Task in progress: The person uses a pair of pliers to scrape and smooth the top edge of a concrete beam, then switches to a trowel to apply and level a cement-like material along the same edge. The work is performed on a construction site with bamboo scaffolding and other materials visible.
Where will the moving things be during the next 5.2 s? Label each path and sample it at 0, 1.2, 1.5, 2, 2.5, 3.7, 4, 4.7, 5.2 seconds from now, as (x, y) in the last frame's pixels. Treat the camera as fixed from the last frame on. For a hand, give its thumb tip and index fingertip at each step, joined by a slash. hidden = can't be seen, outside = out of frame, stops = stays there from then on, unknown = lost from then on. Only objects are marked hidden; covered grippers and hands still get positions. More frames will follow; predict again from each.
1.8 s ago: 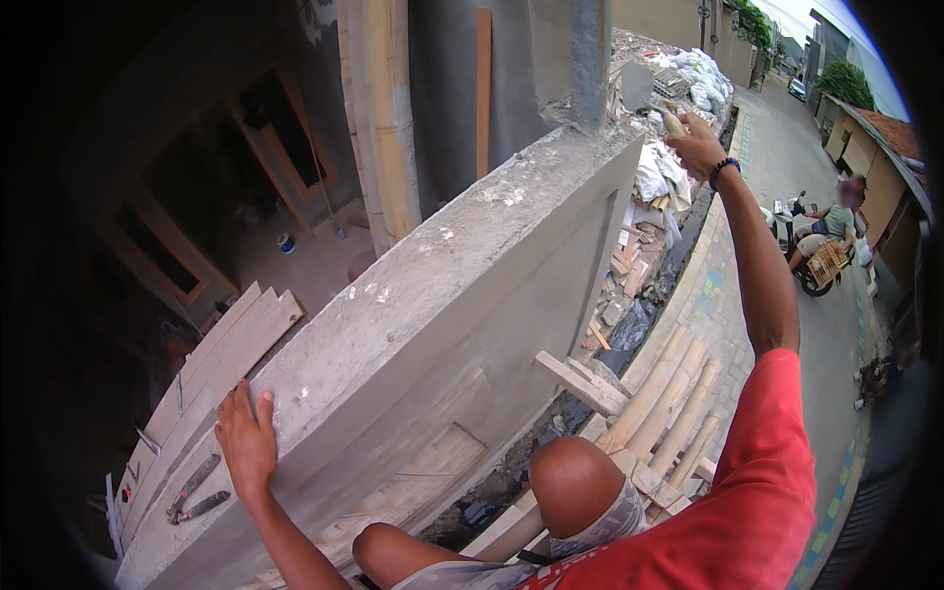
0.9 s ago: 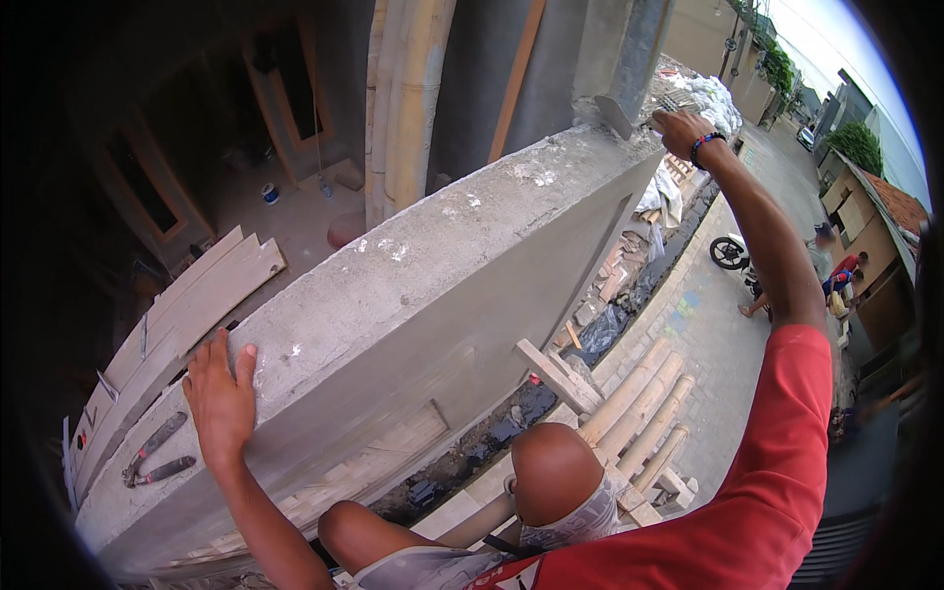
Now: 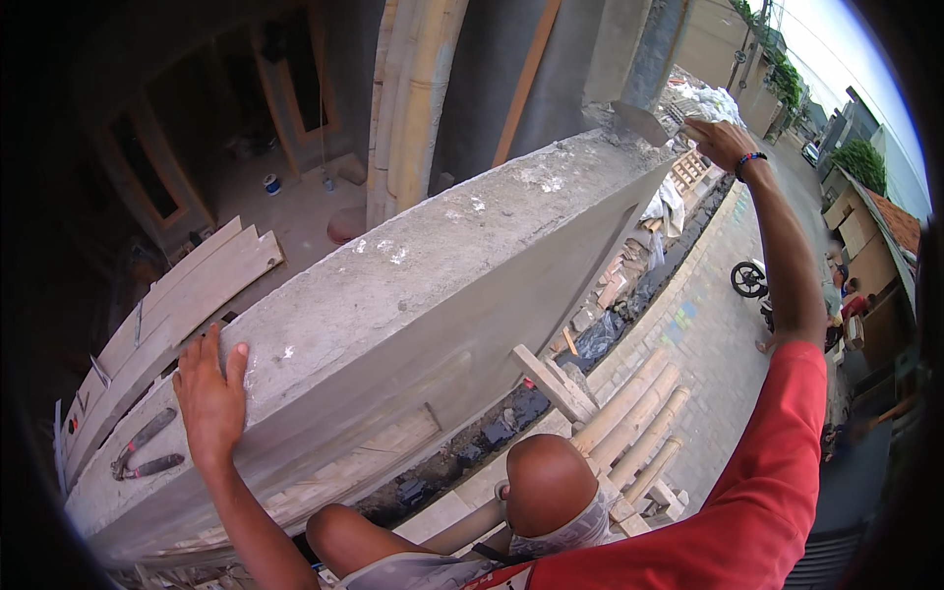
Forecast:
metal trowel with wooden handle: (646, 125) (633, 109) (637, 75) (653, 24) (626, 35) (675, 118) (675, 97) (685, 6) (653, 40)
right hand: (701, 143)/(688, 121) (666, 110)/(674, 108) (664, 91)/(675, 100) (681, 54)/(684, 58) (660, 46)/(660, 48) (732, 127)/(718, 99) (726, 120)/(719, 91) (735, 47)/(727, 20) (691, 50)/(693, 48)

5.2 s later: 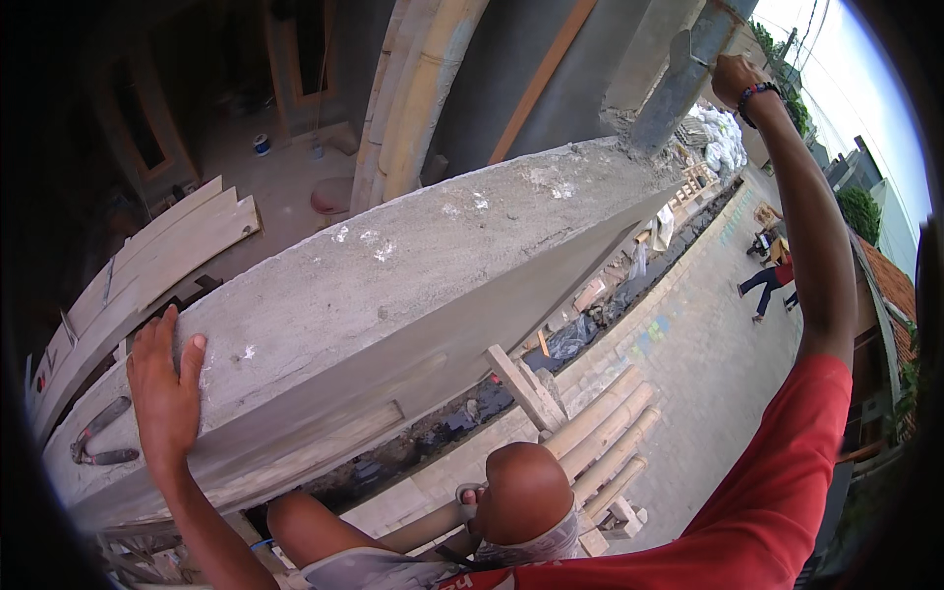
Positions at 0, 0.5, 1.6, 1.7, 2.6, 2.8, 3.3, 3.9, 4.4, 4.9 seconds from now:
metal trowel with wooden handle: (683, 56) (649, 99) (618, 167) (602, 175) (563, 145) (532, 175) (534, 169) (639, 156) (631, 137) (587, 141)
right hand: (721, 74)/(722, 73) (694, 131)/(692, 117) (659, 262)/(657, 243) (655, 261)/(654, 244) (625, 171)/(624, 155) (614, 182)/(615, 164) (614, 173)/(616, 155) (676, 168)/(683, 166) (662, 152)/(672, 142) (643, 144)/(656, 139)

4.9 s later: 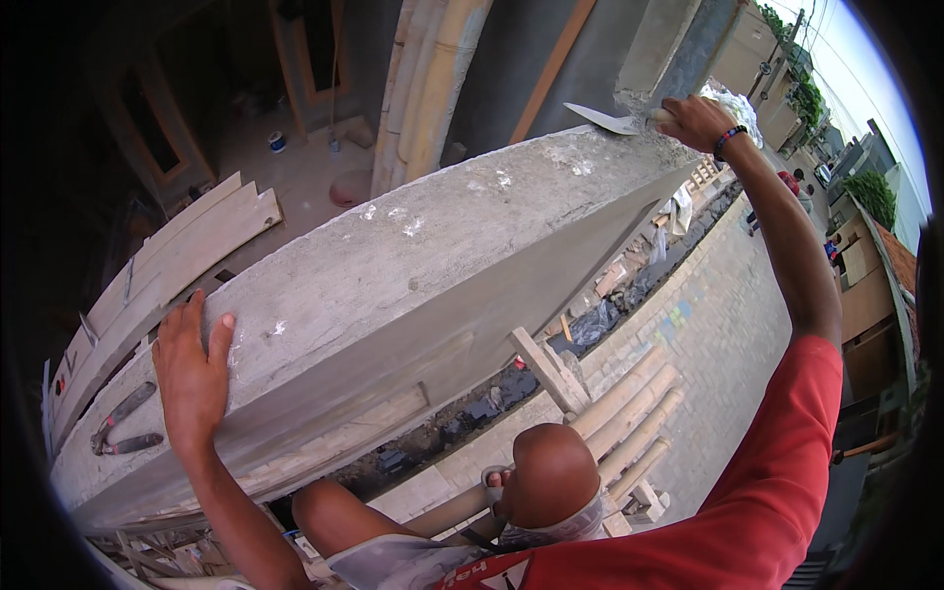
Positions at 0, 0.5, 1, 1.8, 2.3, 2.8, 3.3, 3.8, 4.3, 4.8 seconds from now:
metal trowel with wooden handle: (612, 121) (647, 105) (586, 96) (633, 104) (601, 92) (642, 102) (601, 77) (634, 97) (608, 96) (659, 100)
right hand: (667, 122)/(679, 118) (668, 117)/(680, 107) (648, 112)/(661, 104) (666, 111)/(678, 103) (656, 102)/(673, 95) (675, 105)/(690, 99) (657, 99)/(666, 91) (665, 104)/(678, 97) (659, 106)/(676, 103) (707, 134)/(718, 128)

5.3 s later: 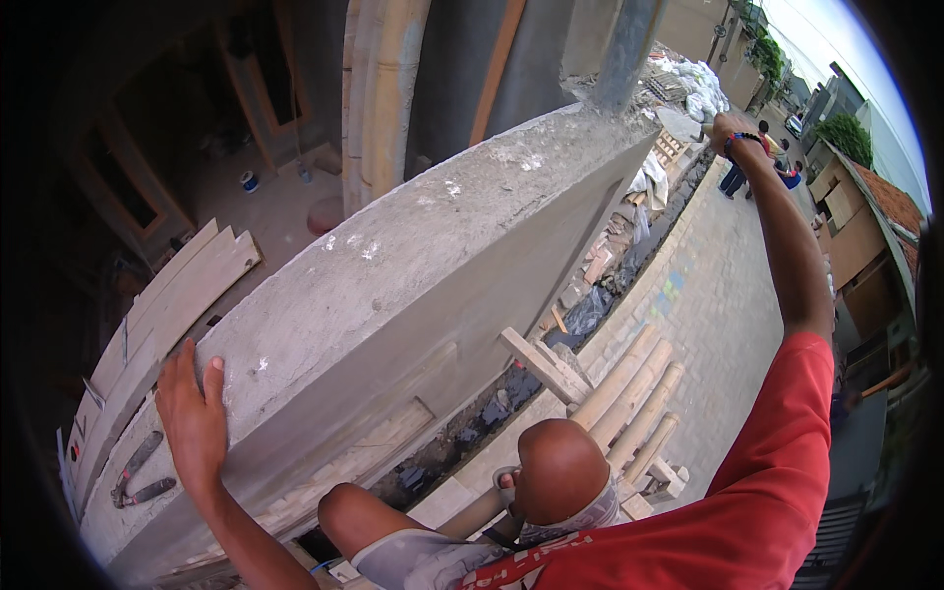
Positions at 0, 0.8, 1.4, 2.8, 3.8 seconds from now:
metal trowel with wooden handle: (681, 122) (674, 139) (669, 145) (628, 138) (568, 119)
left hand: (212, 363)/(183, 348) (216, 359)/(183, 343) (234, 356)/(208, 359) (244, 382)/(224, 392) (240, 379)/(222, 390)
right hand: (711, 134)/(719, 130) (717, 162)/(718, 159) (686, 180)/(688, 176) (597, 162)/(609, 170) (610, 155)/(616, 158)

